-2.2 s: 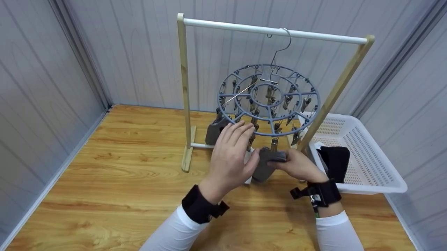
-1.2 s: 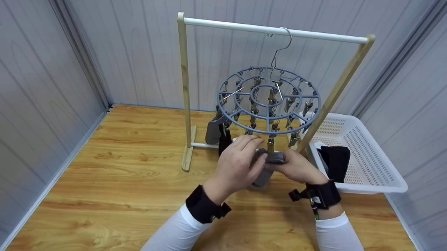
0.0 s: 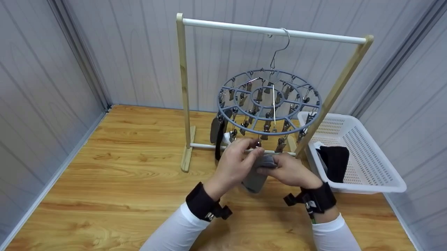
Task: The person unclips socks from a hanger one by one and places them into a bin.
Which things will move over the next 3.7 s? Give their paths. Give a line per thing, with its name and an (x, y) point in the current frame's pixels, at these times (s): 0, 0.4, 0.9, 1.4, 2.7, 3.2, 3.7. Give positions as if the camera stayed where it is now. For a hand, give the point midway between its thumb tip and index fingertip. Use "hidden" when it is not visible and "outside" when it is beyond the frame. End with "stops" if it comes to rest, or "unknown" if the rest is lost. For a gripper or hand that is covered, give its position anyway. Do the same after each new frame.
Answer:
gray sock: (257, 175) (256, 174) (255, 176) (257, 177) (278, 171) (281, 171) (311, 159)
left hand: (260, 144) (258, 147) (259, 147) (258, 146) (256, 142) (246, 129) (248, 132)
right hand: (254, 165) (253, 165) (254, 167) (255, 169) (281, 168) (283, 166) (317, 150)

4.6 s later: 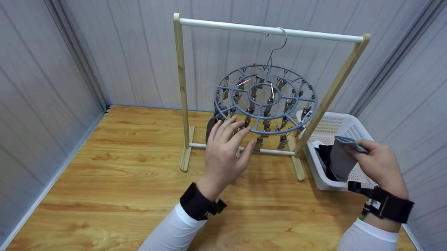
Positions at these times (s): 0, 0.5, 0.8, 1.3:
gray sock: (344, 158) (335, 157) (339, 163) (342, 175)
right hand: (344, 146) (338, 146) (348, 139) (325, 150)

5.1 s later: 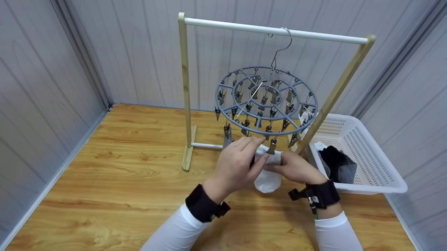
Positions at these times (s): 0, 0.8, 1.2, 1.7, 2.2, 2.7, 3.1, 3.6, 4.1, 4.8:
white sock: (268, 174) (259, 177) (259, 177) (258, 178) (259, 177) (260, 177) (264, 175) (273, 174) (278, 171) (290, 166)
left hand: (264, 146) (261, 142) (259, 143) (260, 146) (258, 144) (257, 143) (258, 144) (256, 144) (257, 145) (249, 132)
right hand: (262, 166) (253, 171) (251, 168) (250, 168) (250, 167) (251, 168) (259, 172) (268, 168) (274, 167) (285, 163)

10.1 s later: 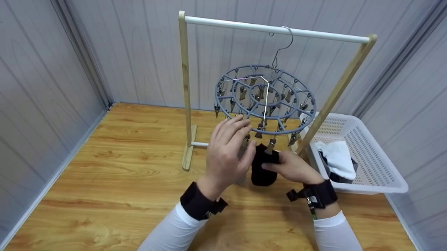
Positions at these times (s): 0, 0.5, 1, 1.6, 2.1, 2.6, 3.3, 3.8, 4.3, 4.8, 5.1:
black sock: (264, 167) (264, 172) (262, 174) (259, 176) (258, 176) (258, 176) (258, 175) (262, 175) (275, 173) (283, 172) (283, 172)
left hand: (251, 132) (261, 147) (260, 141) (259, 142) (257, 143) (257, 144) (258, 146) stops
right hand: (261, 166) (259, 167) (253, 167) (249, 165) (251, 172) (250, 171) (251, 171) (253, 164) (264, 160) (282, 165) (283, 165)

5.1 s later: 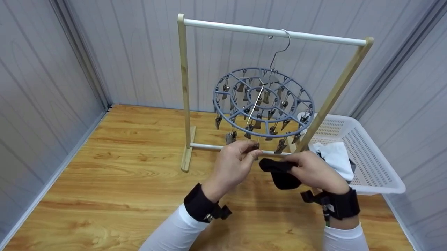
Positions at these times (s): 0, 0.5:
black sock: (282, 174) (292, 169)
right hand: (283, 166) (294, 161)

